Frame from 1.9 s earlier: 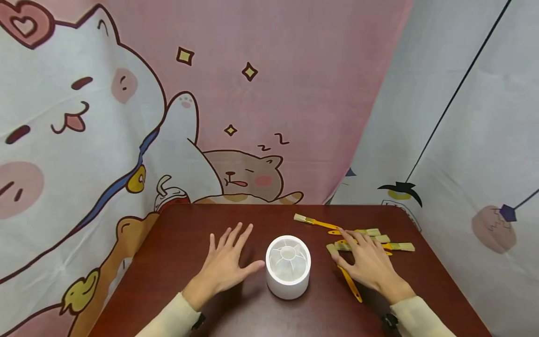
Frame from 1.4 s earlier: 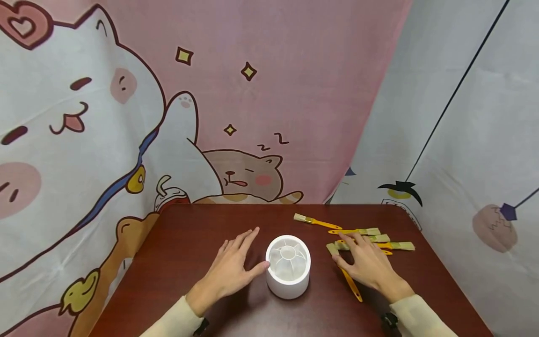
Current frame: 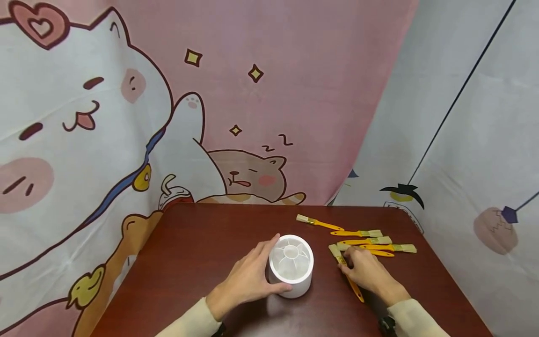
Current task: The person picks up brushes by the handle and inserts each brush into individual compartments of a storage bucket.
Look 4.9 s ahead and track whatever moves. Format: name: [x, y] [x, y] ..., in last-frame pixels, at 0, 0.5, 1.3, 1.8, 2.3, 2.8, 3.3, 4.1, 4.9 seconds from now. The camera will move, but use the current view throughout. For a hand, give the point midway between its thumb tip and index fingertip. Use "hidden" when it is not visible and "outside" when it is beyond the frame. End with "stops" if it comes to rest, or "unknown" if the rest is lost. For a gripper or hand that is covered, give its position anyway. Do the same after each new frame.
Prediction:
yellow-handled paint brush: [348, 274] [348, 271] [349, 267] [343, 258] [339, 256] [337, 252] [330, 248] [313, 246] [307, 252]
right hand: [347, 263] [347, 265] [348, 259] [344, 248] [342, 247] [340, 243] [334, 240] [320, 242] [315, 249]

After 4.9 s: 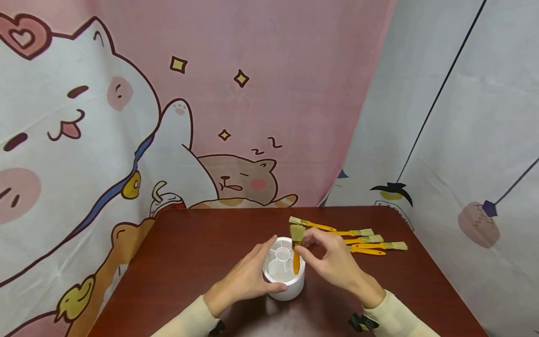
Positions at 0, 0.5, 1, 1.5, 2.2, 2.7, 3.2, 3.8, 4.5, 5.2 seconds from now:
yellow-handled paint brush: [296, 253] [293, 260] [289, 263] [291, 266] [285, 271] [285, 273] [285, 271] [281, 267] stops
right hand: [304, 249] [302, 258] [299, 262] [299, 269] [297, 277] [296, 278] [298, 274] [307, 261] [314, 245] [318, 238]

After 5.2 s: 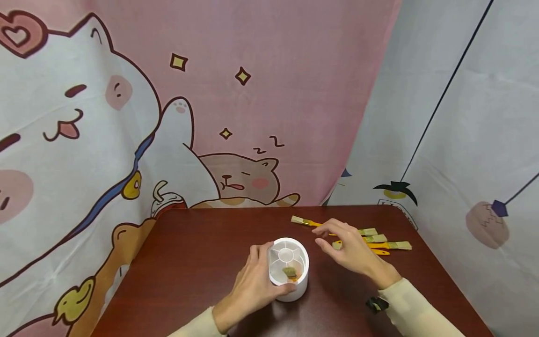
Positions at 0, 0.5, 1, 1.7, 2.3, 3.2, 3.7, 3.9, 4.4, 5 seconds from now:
right hand: [321, 239] [323, 237] [324, 234] [325, 229] [325, 224] [325, 222] [322, 222] [322, 221] [321, 221] [317, 223]

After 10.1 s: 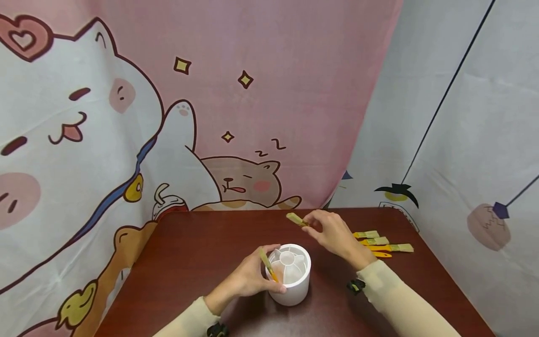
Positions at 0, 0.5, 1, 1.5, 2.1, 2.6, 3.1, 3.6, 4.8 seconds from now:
yellow-handled paint brush: [308, 227] [308, 231] [307, 232] [307, 232] [304, 236] [299, 245] [292, 254] [293, 262] [291, 280]
right hand: [310, 227] [309, 230] [309, 231] [309, 232] [308, 237] [303, 246] [297, 256] [297, 264] [297, 285]

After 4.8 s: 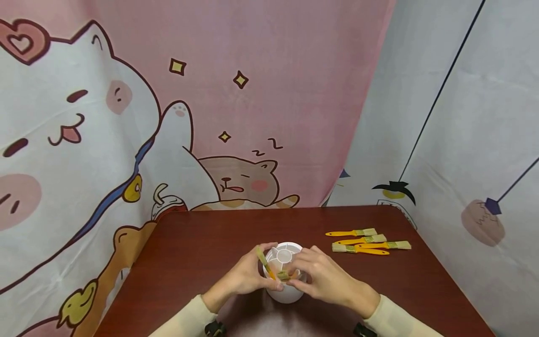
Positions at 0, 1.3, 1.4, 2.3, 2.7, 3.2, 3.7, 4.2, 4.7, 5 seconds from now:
yellow-handled paint brush: [286, 277] [273, 274] stops
right hand: [293, 282] [317, 245] [319, 242] [339, 236] [349, 237] [358, 239] [364, 244] [362, 247] stops

